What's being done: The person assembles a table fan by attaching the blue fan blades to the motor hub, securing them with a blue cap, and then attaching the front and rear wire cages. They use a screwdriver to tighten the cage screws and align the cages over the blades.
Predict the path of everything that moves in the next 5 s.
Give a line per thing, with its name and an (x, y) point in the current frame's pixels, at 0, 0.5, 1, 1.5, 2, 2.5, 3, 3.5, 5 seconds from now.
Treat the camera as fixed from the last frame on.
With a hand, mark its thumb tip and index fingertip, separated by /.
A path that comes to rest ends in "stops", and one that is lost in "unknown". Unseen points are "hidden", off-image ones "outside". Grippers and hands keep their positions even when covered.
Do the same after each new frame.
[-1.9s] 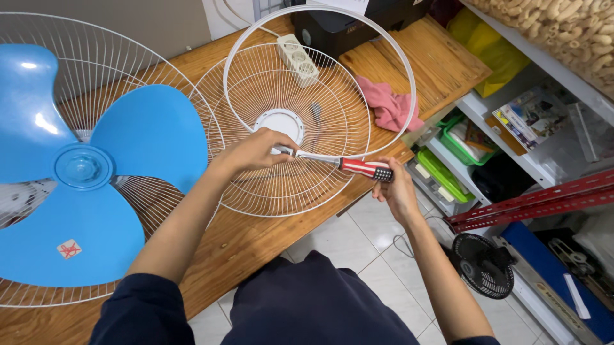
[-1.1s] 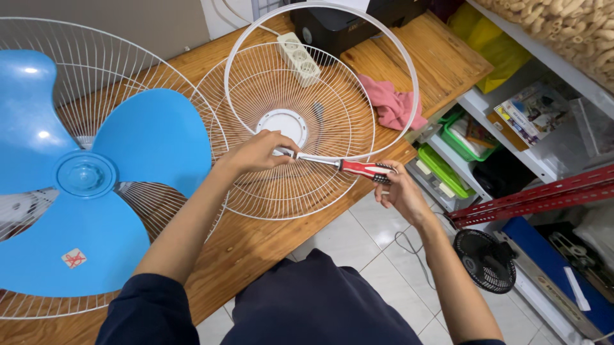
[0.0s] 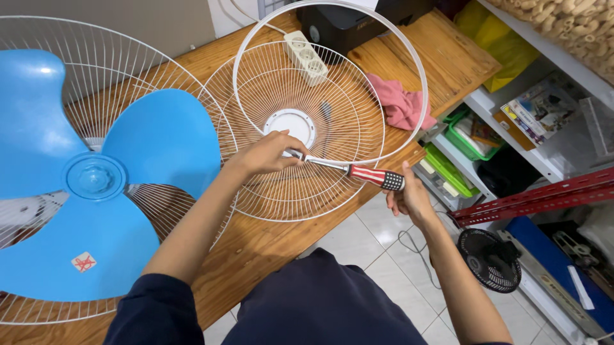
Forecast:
screwdriver with stars-and-stripes handle: (359, 172) (355, 168) (354, 171) (359, 174) (359, 176) (358, 177) (358, 177) (359, 177) (380, 188)
right hand: (407, 164)/(384, 188) (392, 181)/(384, 172) (392, 171)/(381, 168) (400, 167)/(383, 187) (389, 185)/(383, 184) (385, 187)/(383, 177) (397, 172)/(379, 194) (385, 191)/(383, 186) (400, 197)/(392, 210)

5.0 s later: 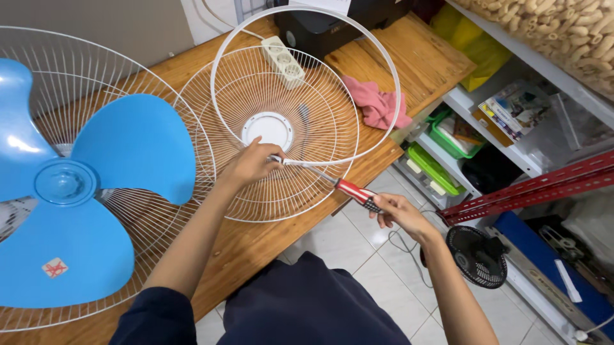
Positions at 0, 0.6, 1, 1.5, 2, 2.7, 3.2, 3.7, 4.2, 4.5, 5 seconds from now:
screwdriver with stars-and-stripes handle: (347, 188) (395, 185) (370, 159) (354, 142) (358, 153) stops
white plastic cage clamp ring: (305, 85) (313, 72) (315, 69) (318, 76) (322, 77) (411, 57) (399, 81) (400, 96) (409, 97) (396, 96) (373, 122)
left hand: (281, 169)/(283, 161) (290, 149)/(291, 142) (291, 144)/(292, 136) (292, 158)/(295, 148) (309, 160)/(312, 150) (362, 147)/(375, 143) (375, 148)/(365, 109) (347, 172)/(346, 146) (345, 166)/(344, 136) (343, 163)/(341, 126) (345, 160)/(344, 128)
right hand: (376, 196)/(371, 209) (411, 200)/(403, 206) (375, 169)/(377, 176) (358, 158)/(372, 157) (399, 138)/(386, 135) (423, 156)/(417, 148) (416, 149)/(410, 145) (415, 145)/(410, 145) (412, 139)/(405, 138) (385, 141)/(381, 142) (346, 163)/(333, 163)

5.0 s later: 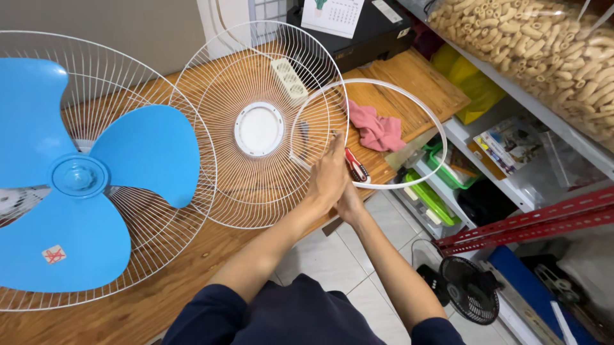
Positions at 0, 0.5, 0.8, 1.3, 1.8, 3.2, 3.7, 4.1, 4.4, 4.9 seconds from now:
white wire front fan cage with SANEX badge: (259, 129) (259, 128) (265, 134) (268, 135) (273, 133) (347, 115) (306, 156) (254, 222) (235, 216) (134, 184)
left hand: (339, 163)/(339, 132) (340, 162)/(341, 134) (342, 172)/(347, 145) (309, 154)/(298, 135) (214, 158)/(216, 125) (333, 120)/(327, 89) (375, 199)/(357, 147) (74, 308)/(116, 236) outside/(6, 293) outside
right hand: (341, 170)/(329, 169) (350, 180)/(338, 192) (383, 138)/(363, 142) (355, 132)/(347, 131) (366, 130)/(356, 130) (439, 171)/(443, 154) (352, 244)/(369, 237) (325, 268)/(334, 229) (322, 229)/(303, 216) (259, 176)/(245, 170)

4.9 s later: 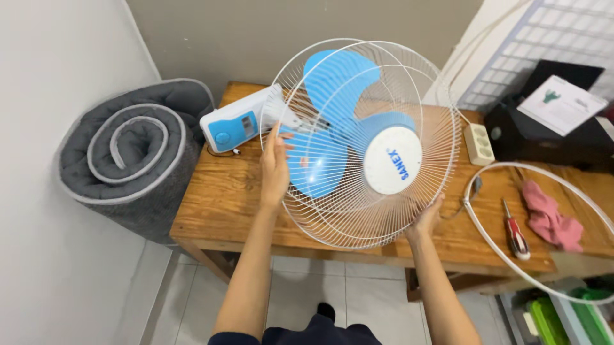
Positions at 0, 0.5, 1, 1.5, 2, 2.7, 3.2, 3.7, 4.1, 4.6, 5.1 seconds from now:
white plastic cage clamp ring: (545, 232) (545, 232) (545, 232) (545, 232) (545, 232) (545, 232) (529, 229) (608, 219) (588, 139) (387, 103) (339, 124)
white wire front fan cage with SANEX badge: (376, 153) (348, 132) (342, 136) (339, 137) (349, 129) (345, 142) stops
left hand: (279, 138)/(280, 120) (276, 128)/(257, 118) (276, 134)/(256, 125) (272, 141)/(249, 138) (376, 153)/(372, 142) (470, 235)/(462, 223) (466, 210)/(455, 204) (482, 194)/(480, 189) (432, 152)/(429, 146) (304, 149)/(299, 142) (270, 173)/(262, 167)
right hand: (444, 197)/(427, 190) (419, 151)/(406, 157) (414, 153)/(404, 155) (410, 156)/(407, 157) (429, 169)/(439, 165) (542, 289)/(561, 305) (532, 297)/(544, 301) (548, 299)/(566, 306) (529, 245)/(527, 241) (406, 197)/(401, 194) (377, 205)/(378, 202)

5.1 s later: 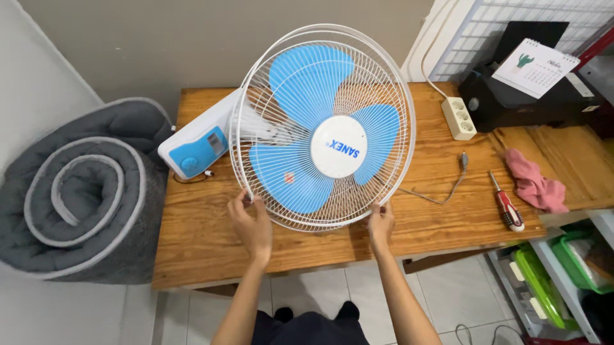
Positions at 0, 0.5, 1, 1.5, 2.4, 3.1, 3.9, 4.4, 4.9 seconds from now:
left hand: (258, 198)/(249, 191) (246, 189)/(235, 181) (263, 138)/(232, 127) (262, 126)/(225, 121) (265, 115)/(230, 112) (258, 108)/(231, 109) (254, 98)/(229, 101) (250, 98)/(231, 102) (253, 99)/(235, 105)
right hand: (376, 202)/(376, 198) (373, 200)/(390, 192) (393, 123)/(402, 118) (342, 83)/(347, 72) (354, 36)/(360, 46) (369, 28)/(373, 48) (353, 26)/(359, 45) (352, 24)/(358, 42) (347, 24)/(359, 46)

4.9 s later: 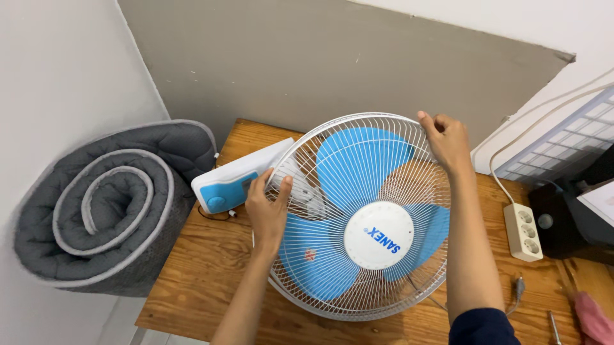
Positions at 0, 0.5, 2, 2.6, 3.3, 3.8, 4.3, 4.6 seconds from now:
left hand: (291, 176)/(272, 171) (293, 176)/(272, 167) (295, 177)/(274, 168) (296, 180)/(276, 167) (294, 189)/(265, 164) (347, 188)/(348, 161) (438, 173)/(432, 141) (429, 158)/(421, 126)
right hand: (420, 114)/(428, 137) (374, 108)/(377, 110) (370, 106)/(376, 116) (371, 105)/(376, 112) (411, 118)/(419, 115) (451, 149)/(444, 158) (454, 153)/(447, 154) (459, 159)/(449, 156)

